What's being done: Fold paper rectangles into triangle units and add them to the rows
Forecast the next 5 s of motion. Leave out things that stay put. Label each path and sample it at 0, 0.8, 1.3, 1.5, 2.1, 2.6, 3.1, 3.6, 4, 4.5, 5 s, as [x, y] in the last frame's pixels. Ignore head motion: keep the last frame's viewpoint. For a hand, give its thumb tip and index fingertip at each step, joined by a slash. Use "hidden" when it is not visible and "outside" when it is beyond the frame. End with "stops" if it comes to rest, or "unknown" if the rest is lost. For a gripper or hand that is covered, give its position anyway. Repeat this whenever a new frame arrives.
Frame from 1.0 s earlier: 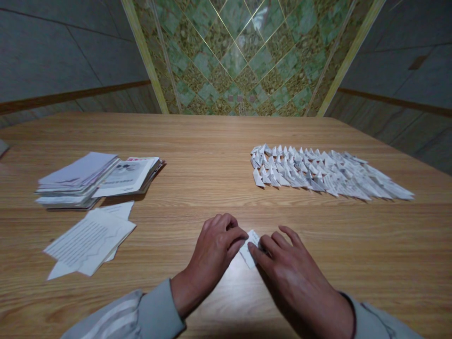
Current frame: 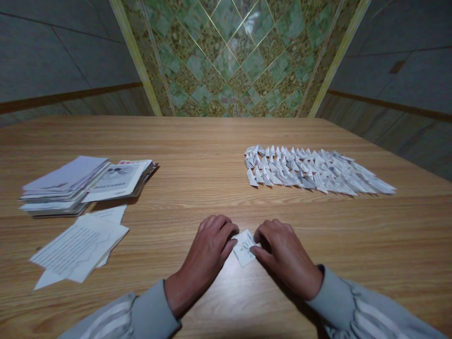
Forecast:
small folded printed paper boat: [245, 248] [243, 238] [245, 237] [246, 241] [247, 234] [243, 238] [243, 236] [243, 236] [244, 236] [243, 238] [244, 244]
left hand: [236, 240]/[238, 237] [235, 234]/[232, 235] [239, 234]/[232, 235] [241, 242]/[239, 240] [233, 237]/[234, 224] [239, 248]/[236, 250] [235, 240]/[233, 245] [233, 241]/[229, 243] [242, 246]/[247, 238] [242, 244]/[244, 244] [243, 246]/[242, 252]
right hand: [255, 246]/[257, 245] [254, 232]/[257, 239] [247, 244]/[249, 239] [248, 242]/[255, 251] [256, 234]/[255, 240] [247, 244]/[252, 249] [252, 237]/[256, 241] [254, 238]/[259, 240] [249, 238]/[245, 237] [244, 240]/[246, 240] [243, 248]/[248, 251]

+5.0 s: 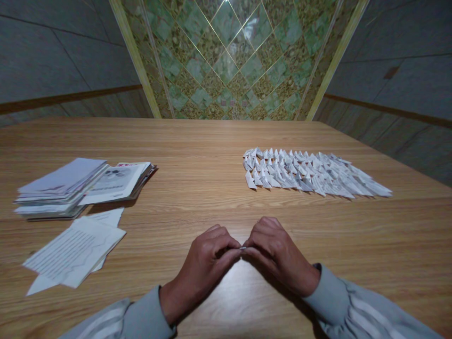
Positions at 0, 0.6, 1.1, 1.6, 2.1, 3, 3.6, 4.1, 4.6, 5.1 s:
small folded printed paper boat: [243, 248] [244, 245] [243, 231] [239, 238] [243, 258] [242, 247] [235, 239] [237, 248] stops
left hand: [242, 249]/[241, 256] [235, 241]/[234, 249] [230, 228]/[235, 223] [239, 243]/[246, 233] [244, 252]/[245, 250] [244, 243]/[247, 231] [237, 237]/[232, 224] [246, 252]/[243, 223] [247, 254]/[240, 271] [245, 249]/[238, 258]
right hand: [242, 251]/[246, 254] [251, 238]/[250, 245] [255, 229]/[260, 239] [251, 230]/[251, 237] [251, 239]/[246, 243] [249, 244]/[247, 233] [247, 251]/[237, 250] [242, 245]/[244, 253] [241, 248]/[243, 256] [247, 239]/[249, 247]

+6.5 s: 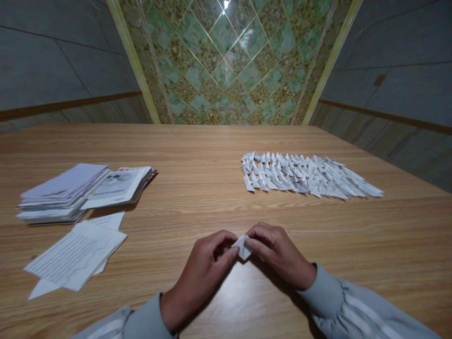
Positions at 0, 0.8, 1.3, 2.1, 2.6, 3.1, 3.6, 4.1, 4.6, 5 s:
small folded printed paper boat: [242, 247] [240, 253] [240, 250] [241, 244] [239, 253] [238, 253] [237, 237] [240, 240] stops
left hand: [240, 248]/[242, 252] [238, 240]/[233, 252] [232, 233]/[229, 245] [228, 232]/[228, 239] [237, 242]/[239, 253] [237, 244]/[240, 249] [241, 256]/[235, 228] [233, 246]/[236, 228] [232, 240]/[235, 231] [229, 240]/[233, 241]
right hand: [244, 241]/[244, 249] [243, 239]/[239, 245] [245, 237]/[246, 245] [249, 232]/[250, 239] [247, 237]/[247, 245] [251, 250]/[241, 256] [248, 245]/[250, 247] [250, 248]/[250, 254] [255, 246]/[252, 252] [258, 247]/[253, 252]

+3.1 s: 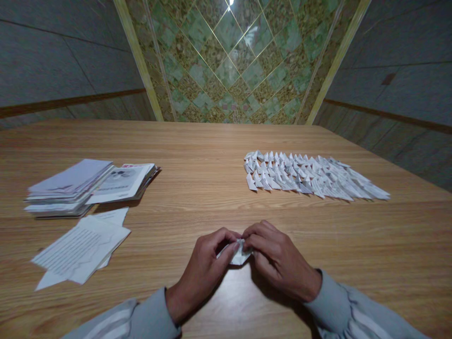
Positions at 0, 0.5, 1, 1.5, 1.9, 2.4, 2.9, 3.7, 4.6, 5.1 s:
small folded printed paper boat: [240, 252] [239, 237] [242, 239] [243, 239] [245, 239] [245, 235] [245, 235] [243, 242] [242, 247] [241, 243]
left hand: [240, 243]/[242, 249] [243, 255]/[238, 227] [235, 245]/[239, 227] [234, 239]/[238, 230] [231, 239]/[235, 240] [233, 238]/[234, 238] [235, 240]/[238, 243] [242, 249]/[241, 249] [238, 243]/[238, 249] [237, 242]/[237, 247]
right hand: [254, 249]/[244, 256] [250, 244]/[253, 246] [253, 247]/[253, 253] [258, 246]/[254, 251] [261, 247]/[256, 252] [260, 241]/[256, 244] [260, 243]/[254, 244] [250, 243]/[247, 245] [249, 249]/[246, 245] [250, 250]/[244, 243]

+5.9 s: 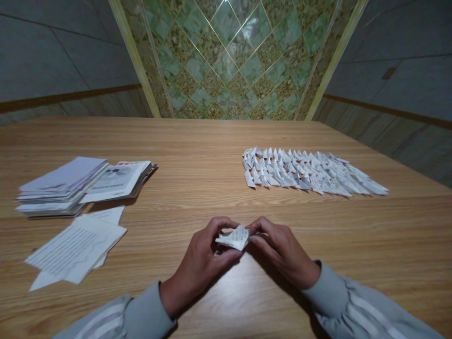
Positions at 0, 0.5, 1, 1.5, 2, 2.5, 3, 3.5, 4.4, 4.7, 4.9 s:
small folded printed paper boat: [237, 238] [240, 239] [239, 240] [241, 230] [239, 231] [239, 228] [242, 229] [239, 230] [238, 235] stops
left hand: [238, 251]/[239, 230] [240, 251]/[244, 253] [239, 247]/[237, 250] [238, 238]/[223, 220] [234, 231]/[221, 214] [228, 225]/[220, 221] [231, 231]/[229, 232] [232, 236]/[233, 240] [239, 234]/[232, 224] [238, 234]/[232, 222] [234, 232]/[226, 223]
right hand: [249, 237]/[248, 240] [241, 249]/[243, 253] [242, 248]/[246, 251] [249, 233]/[250, 234] [248, 234]/[250, 234] [249, 230]/[251, 230] [251, 230]/[248, 230] [253, 230]/[248, 231] [249, 234]/[250, 235] [257, 235]/[251, 237] [254, 235]/[252, 236]

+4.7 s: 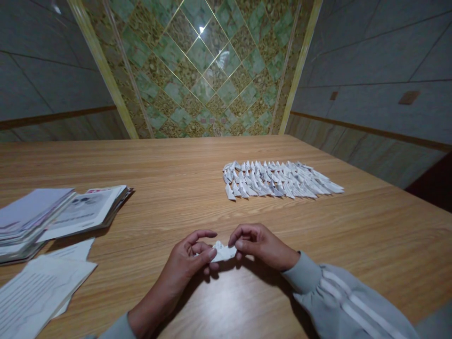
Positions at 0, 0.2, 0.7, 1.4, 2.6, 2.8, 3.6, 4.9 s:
small folded printed paper boat: [222, 251] [221, 250] [231, 222] [225, 198] [359, 199] [354, 198] [345, 195] hidden
left hand: [218, 247]/[214, 237] [214, 246]/[208, 239] [212, 239]/[208, 226] [213, 248]/[218, 243] [213, 246]/[216, 243] [213, 246]/[215, 243] [213, 244]/[217, 243] [74, 231]/[84, 221]
right hand: [233, 245]/[231, 248] [232, 245]/[231, 247] [241, 229]/[245, 230] [226, 207]/[221, 206] [372, 202]/[380, 201] [363, 197]/[371, 195] [347, 189]/[343, 181] [234, 239]/[229, 249]

